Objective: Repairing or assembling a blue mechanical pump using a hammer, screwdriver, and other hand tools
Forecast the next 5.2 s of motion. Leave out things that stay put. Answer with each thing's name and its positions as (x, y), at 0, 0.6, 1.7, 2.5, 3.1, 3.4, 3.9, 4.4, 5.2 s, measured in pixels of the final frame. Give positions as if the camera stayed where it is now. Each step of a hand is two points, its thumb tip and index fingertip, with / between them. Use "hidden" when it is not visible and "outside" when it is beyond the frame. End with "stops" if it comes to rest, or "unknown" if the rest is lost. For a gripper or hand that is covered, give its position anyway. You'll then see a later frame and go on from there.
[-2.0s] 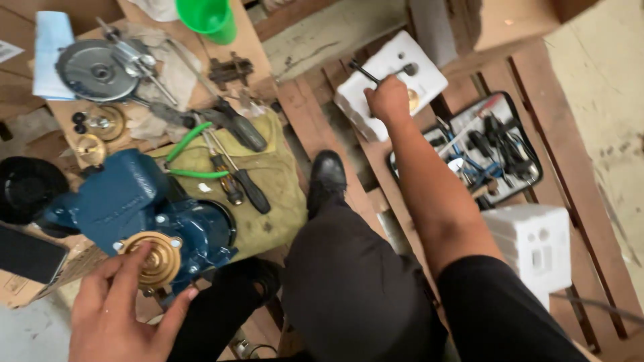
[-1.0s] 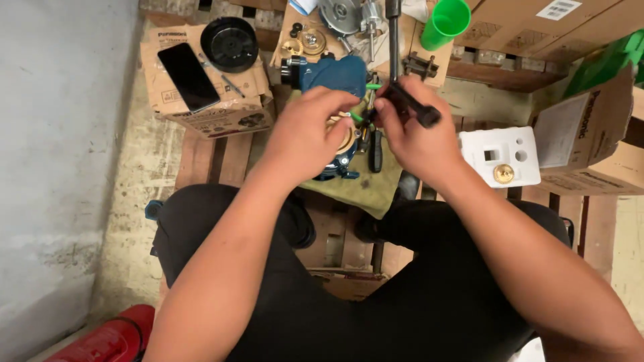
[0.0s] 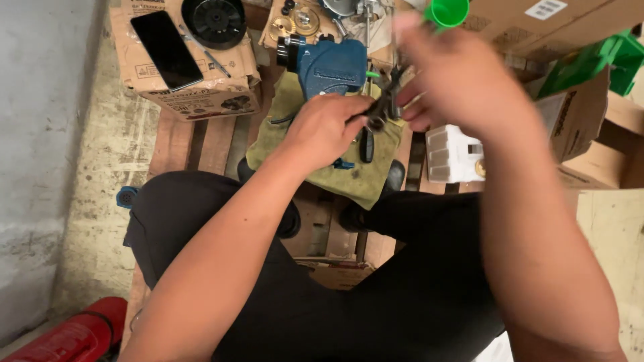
black Y-shaped socket wrench: (387, 93) (379, 98) (335, 103) (374, 78) (408, 103) (377, 98) (401, 101) (388, 87) (391, 88)
left hand: (365, 118)/(375, 106) (368, 126)/(367, 111) (351, 141)/(349, 115) (356, 114)/(376, 107) (376, 121)/(359, 112) (365, 109)/(352, 110) (380, 126)/(347, 119) (358, 118)/(357, 113) (345, 107)/(350, 78)
right hand: (397, 14)/(408, 52) (374, 89)/(402, 109) (353, 97)/(364, 83) (335, 96)/(405, 106) (359, 67)/(398, 26) (370, 100)/(365, 102) (442, 87)/(438, 67) (354, 115)/(359, 101) (358, 104)/(362, 95)

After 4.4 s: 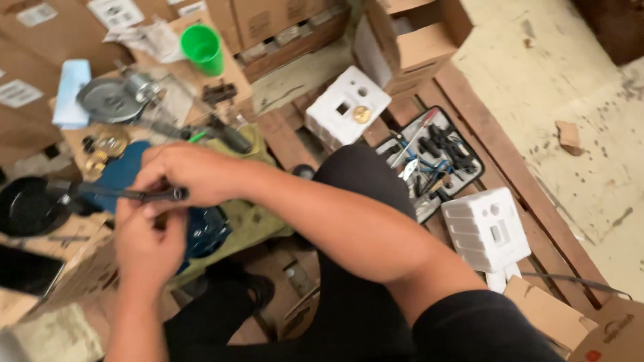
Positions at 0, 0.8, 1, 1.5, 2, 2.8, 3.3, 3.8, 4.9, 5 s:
black Y-shaped socket wrench: (126, 193) (132, 195) (130, 185) (115, 161) (98, 200) (68, 207) (51, 212) (58, 231) (123, 224) (114, 215)
blue pump with brass cover: (166, 211) (166, 211) (166, 211) (166, 211) (166, 211) (154, 216) (167, 201) (148, 217) stops
left hand: (178, 202)/(175, 199) (142, 215)/(121, 194) (96, 221)/(88, 200) (115, 227)/(122, 209) (109, 223)/(104, 198) (55, 206)/(15, 197) (92, 197)/(66, 195) (112, 232)/(121, 235) (118, 221)/(112, 211) (99, 229)/(110, 213)
right hand: (141, 223)/(140, 206) (150, 204)/(145, 196) (142, 200)/(144, 190) (120, 177)/(108, 180) (90, 217)/(85, 209) (118, 181)/(95, 150) (99, 200)/(50, 187) (87, 231)/(84, 209) (114, 224)/(92, 212) (126, 200)/(46, 221)

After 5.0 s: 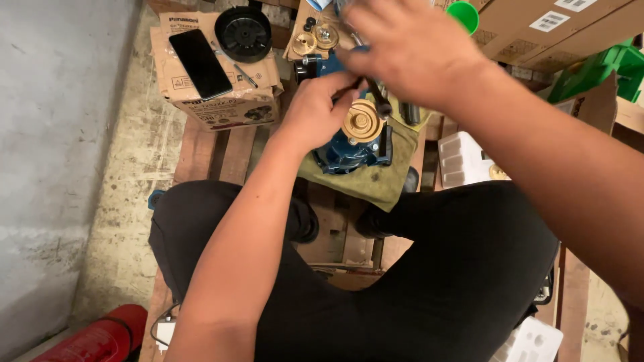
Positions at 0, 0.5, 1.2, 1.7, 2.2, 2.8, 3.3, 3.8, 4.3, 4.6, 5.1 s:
black Y-shaped socket wrench: (374, 90) (362, 66) (362, 72) (367, 67) (376, 79) (371, 121) (345, 73) (376, 80) (353, 138) (363, 117) (349, 151)
blue pump with brass cover: (352, 113) (352, 113) (352, 113) (352, 113) (352, 113) (352, 113) (352, 113) (347, 111) (350, 98) (345, 98) (343, 107)
left hand: (357, 90)/(365, 86) (370, 89)/(361, 84) (355, 95)/(360, 89) (366, 105)/(358, 77) (378, 123)/(374, 106) (364, 145)/(367, 136) (337, 136)/(334, 136) (343, 73)/(316, 51) (339, 71)/(303, 44) (359, 79)/(309, 44) (347, 80)/(306, 40)
right hand: (396, 87)/(341, 55) (408, 80)/(406, 63) (365, 79)/(357, 73) (367, 76)/(364, 81) (370, 90)/(368, 89) (364, 136)/(366, 120) (327, 109)/(361, 99) (377, 107)/(396, 99) (342, 131)/(345, 121) (353, 116)/(349, 81) (357, 124)/(358, 133)

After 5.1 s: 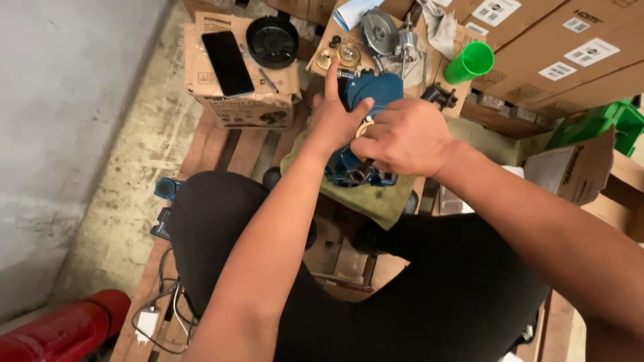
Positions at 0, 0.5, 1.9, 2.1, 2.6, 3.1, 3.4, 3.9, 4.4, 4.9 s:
black Y-shaped socket wrench: (364, 165) (375, 155) (388, 133) (362, 143) (374, 136) (381, 140) (391, 133) (383, 135) (391, 138) (394, 130)
blue pump with brass cover: (364, 123) (381, 132) stops
left hand: (369, 98)/(336, 56) (367, 155)/(369, 150) (381, 156)/(386, 149) (362, 149)/(358, 153) (393, 158)/(377, 142) (389, 159)/(385, 145) (401, 152)/(381, 137) (377, 152)/(383, 144) (385, 164)/(399, 126) (386, 152)/(379, 135)
right hand: (375, 140)/(375, 148) (368, 160)/(366, 149) (387, 161)/(382, 125) (395, 167)/(366, 155) (398, 143)/(375, 138) (469, 92)/(473, 75) (400, 155)/(398, 133) (377, 156)/(389, 140) (370, 147)/(376, 136) (379, 142)/(390, 126)

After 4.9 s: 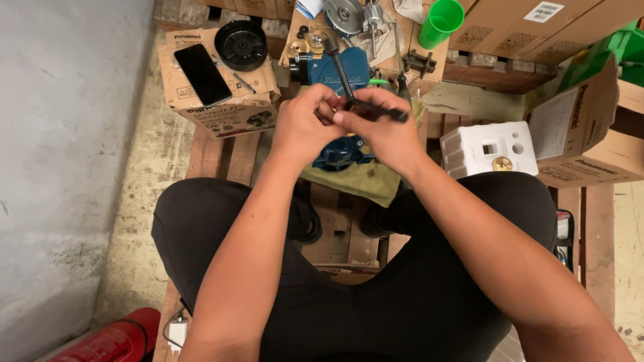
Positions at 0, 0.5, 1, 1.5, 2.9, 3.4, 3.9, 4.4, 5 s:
black Y-shaped socket wrench: (351, 102) (336, 111) (346, 112) (335, 117) (349, 62) (336, 67) (344, 66) (346, 57) (341, 70)
left hand: (348, 125)/(337, 109) (344, 128)/(344, 95) (348, 135)/(354, 91) (341, 127)/(336, 112) (308, 101)/(314, 86) (321, 86)/(312, 72) (341, 82)/(310, 83) (336, 85)/(319, 77) (340, 92)/(317, 79)
right hand: (338, 116)/(347, 98) (329, 123)/(329, 105) (334, 121)/(339, 107) (325, 137)/(334, 116) (339, 67)/(337, 66) (329, 78)/(342, 79) (331, 82)/(337, 68) (333, 76)/(347, 74) (333, 78)/(326, 66)

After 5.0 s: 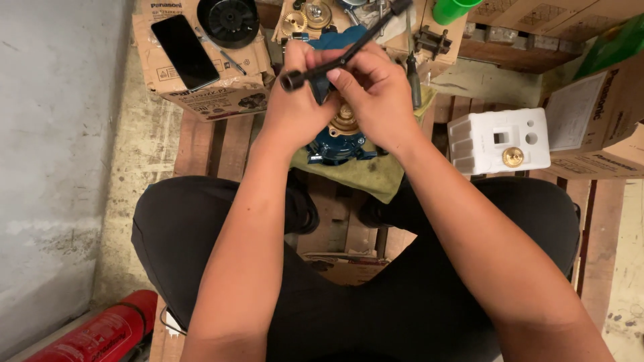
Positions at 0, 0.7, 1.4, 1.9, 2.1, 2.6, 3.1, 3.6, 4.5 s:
black Y-shaped socket wrench: (342, 61) (355, 57) (413, 62) (396, 73) (389, 76) (387, 73) (381, 68) (388, 83) (383, 90)
left hand: (339, 87)/(313, 71) (351, 88)/(312, 70) (348, 75)/(320, 73) (323, 74)/(332, 74) (349, 65)/(336, 92) (380, 102)/(388, 77) (382, 97)/(362, 111) (375, 108)/(381, 92) (369, 114)/(365, 112)
right hand: (332, 72)/(323, 56) (336, 67)/(340, 57) (393, 69)/(396, 67) (382, 87)/(407, 93) (372, 87)/(393, 97) (383, 85)/(392, 82) (380, 100)/(378, 78) (393, 92)/(374, 79) (375, 104)/(373, 79)

